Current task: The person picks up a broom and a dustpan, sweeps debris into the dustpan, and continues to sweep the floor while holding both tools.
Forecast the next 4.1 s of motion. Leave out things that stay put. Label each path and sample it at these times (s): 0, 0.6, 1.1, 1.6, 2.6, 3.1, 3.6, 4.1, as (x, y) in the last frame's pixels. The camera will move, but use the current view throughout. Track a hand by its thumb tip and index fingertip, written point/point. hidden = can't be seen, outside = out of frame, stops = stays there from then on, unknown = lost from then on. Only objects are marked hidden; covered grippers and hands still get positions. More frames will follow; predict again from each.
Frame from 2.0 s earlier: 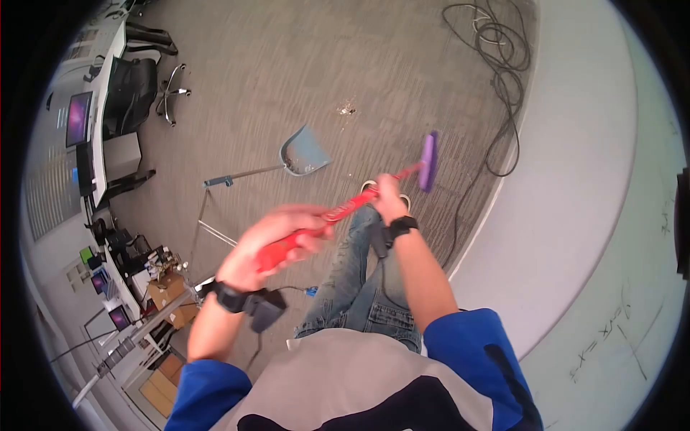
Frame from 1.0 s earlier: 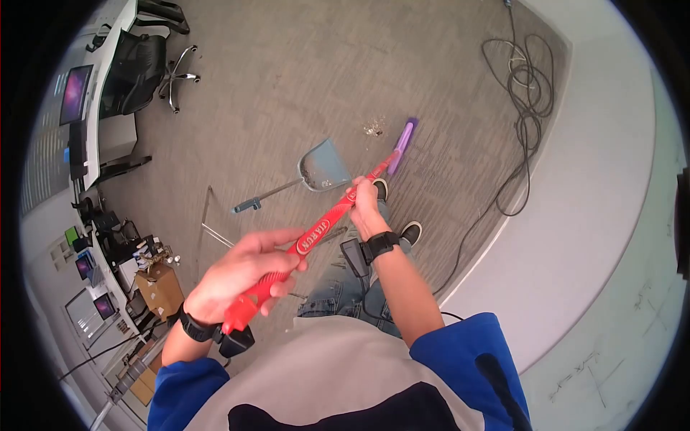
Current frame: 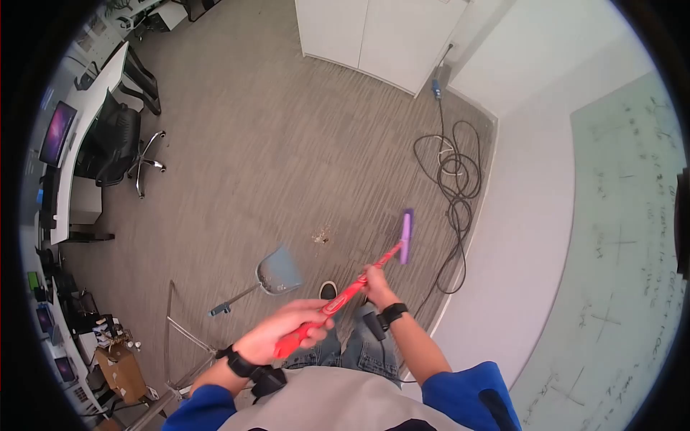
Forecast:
red-handled broom with purple head: (357, 286) (367, 259) (411, 227) (378, 229) (275, 180) (283, 78) (255, 122) (241, 88)
left hand: (323, 318)/(336, 310) (367, 281)/(369, 275) (413, 239)/(417, 239) (394, 264)/(390, 257) (274, 149)/(271, 167) (269, 73)/(270, 73) (234, 83)/(239, 98) (217, 58)/(221, 64)
right hand: (364, 267)/(364, 268) (357, 253)/(357, 256) (407, 218)/(403, 220) (369, 222)/(370, 225) (283, 196)/(287, 200) (290, 81)/(292, 84) (265, 146)/(271, 149) (254, 110)/(259, 110)

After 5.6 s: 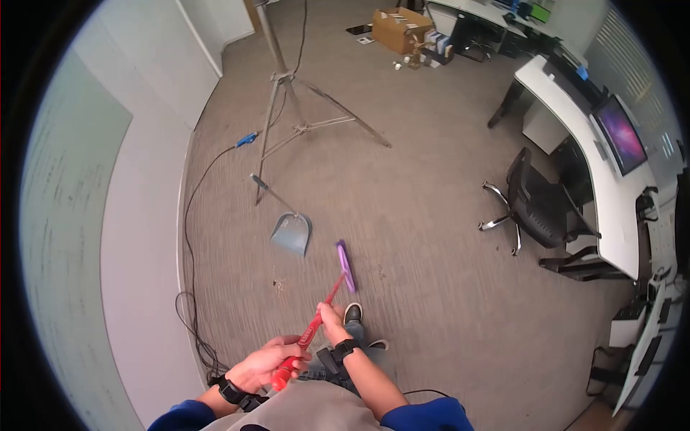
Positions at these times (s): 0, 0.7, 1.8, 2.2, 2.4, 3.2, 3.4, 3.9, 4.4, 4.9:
red-handled broom with purple head: (318, 320) (457, 340) (466, 333) (379, 353) (366, 355) (324, 350) (292, 350) (271, 341) (220, 297) (194, 188)
left hand: (302, 351)/(311, 343) (453, 343)/(450, 345) (464, 339)/(464, 340) (392, 386)/(390, 376) (395, 394)/(385, 380) (308, 377)/(311, 373) (273, 381)/(279, 372) (241, 357)/(241, 358) (211, 310)/(229, 310) (233, 214)/(257, 221)
right hand: (319, 303)/(318, 307) (457, 332)/(457, 333) (466, 324)/(465, 324) (369, 337)/(371, 336) (352, 335)/(353, 335) (330, 331)/(332, 331) (299, 329)/(300, 329) (290, 326)/(292, 327) (207, 299)/(211, 303) (187, 201)/(191, 202)

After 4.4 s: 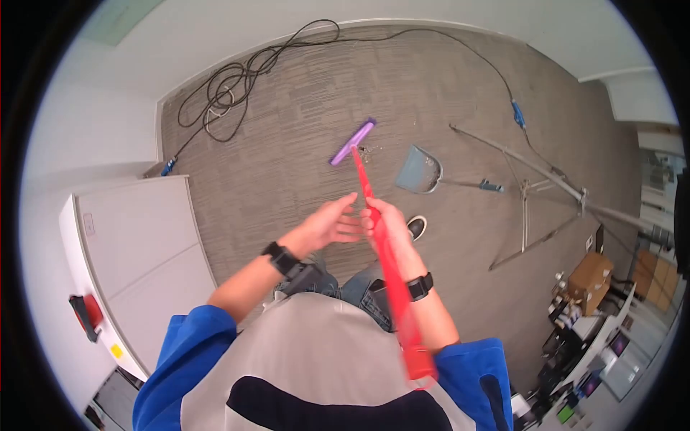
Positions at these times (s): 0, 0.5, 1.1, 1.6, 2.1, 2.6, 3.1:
red-handled broom with purple head: (379, 232) (514, 145) (488, 140) (481, 139) (445, 153) (418, 165) (415, 165)
blue-gray long-handled dustpan: (422, 172) (422, 172) (422, 172) (420, 173) (361, 188) (307, 220) (313, 237)
left hand: (355, 200)/(354, 212) (467, 174)/(451, 191) (493, 172)/(473, 178) (476, 192)/(474, 186) (399, 248)/(392, 242) (324, 268)/(323, 271) (316, 253)/(303, 254)
right hand: (372, 199)/(367, 207) (498, 128)/(496, 131) (477, 130)/(478, 134) (468, 131)/(470, 135) (436, 146)/(436, 148) (402, 158)/(404, 160) (400, 159)/(399, 163)

